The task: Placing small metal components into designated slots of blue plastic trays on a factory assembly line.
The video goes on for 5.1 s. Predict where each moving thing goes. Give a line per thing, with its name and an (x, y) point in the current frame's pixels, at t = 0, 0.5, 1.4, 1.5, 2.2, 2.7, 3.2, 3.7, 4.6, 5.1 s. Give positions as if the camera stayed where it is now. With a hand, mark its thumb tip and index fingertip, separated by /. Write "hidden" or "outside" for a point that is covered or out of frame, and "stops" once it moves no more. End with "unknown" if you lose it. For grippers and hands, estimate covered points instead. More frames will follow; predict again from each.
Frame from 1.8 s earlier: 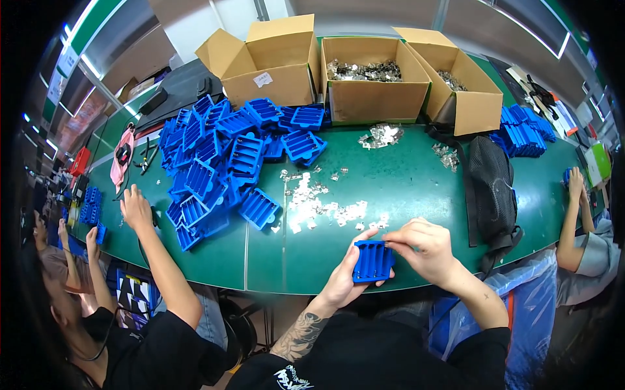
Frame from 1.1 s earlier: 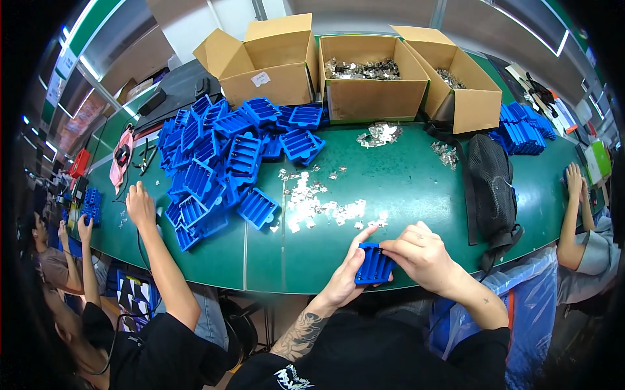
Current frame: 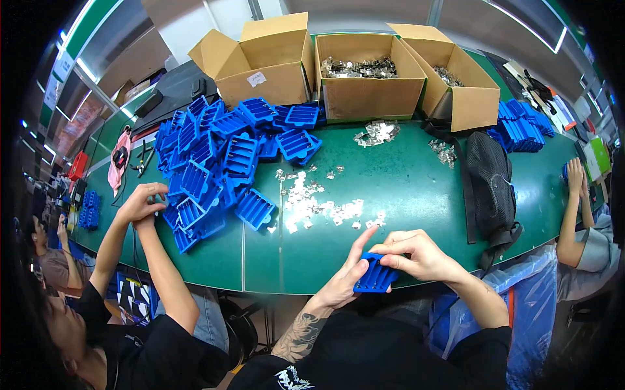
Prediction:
blue plastic slotted tray: (376, 273) (377, 273) (254, 109) (251, 109) hidden hidden hidden hidden hidden hidden
blue plastic slotted tray: hidden hidden hidden hidden (510, 195) (502, 191) (524, 171) (366, 249) (312, 260) (354, 256)
small metal contact plate: hidden hidden hidden hidden hidden hidden hidden hidden (336, 211) (345, 235)
left hand: (365, 259)/(370, 226) (364, 257)/(366, 222) (327, 240)/(346, 224) (326, 240)/(346, 225) (333, 244)/(343, 232) (328, 259)/(336, 254) (328, 249)/(337, 234) (337, 257)/(353, 223) (283, 247)/(314, 233) (332, 240)/(364, 235)
right hand: (382, 265)/(370, 253) (387, 264)/(372, 253) (253, 113)/(257, 102) (254, 119)/(256, 107) (509, 154)/(509, 148) (498, 193)/(503, 189) (514, 178)/(518, 163) (377, 252)/(374, 230) (342, 215)/(340, 207) (357, 240)/(351, 234)

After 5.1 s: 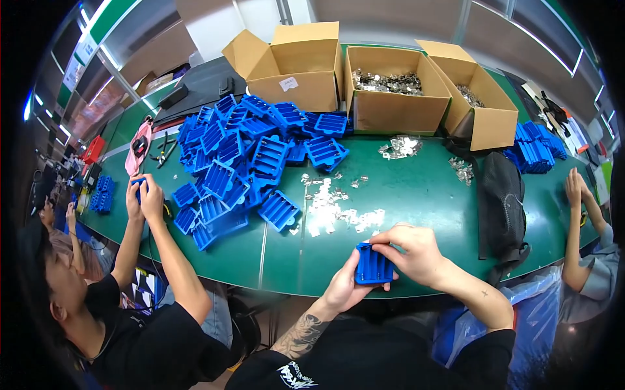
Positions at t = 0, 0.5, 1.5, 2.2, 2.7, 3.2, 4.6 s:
blue plastic slotted tray: (374, 263) (383, 267) (388, 278) (376, 263) (376, 264) (378, 263) (389, 266)
small metal spring contact: hidden hidden hidden hidden (412, 156) (424, 205) (392, 252)
left hand: (353, 247)/(383, 244) (367, 250)/(392, 249) (382, 262)/(398, 260) (354, 243)/(384, 240) (355, 244)/(388, 243) (358, 244)/(389, 242) (372, 248)/(397, 241)
right hand: (378, 248)/(373, 241) (386, 254)/(384, 247) (393, 264)/(395, 257) (414, 151)/(407, 144) (417, 159)/(416, 154) (428, 203)/(428, 204) (401, 253)/(404, 250)

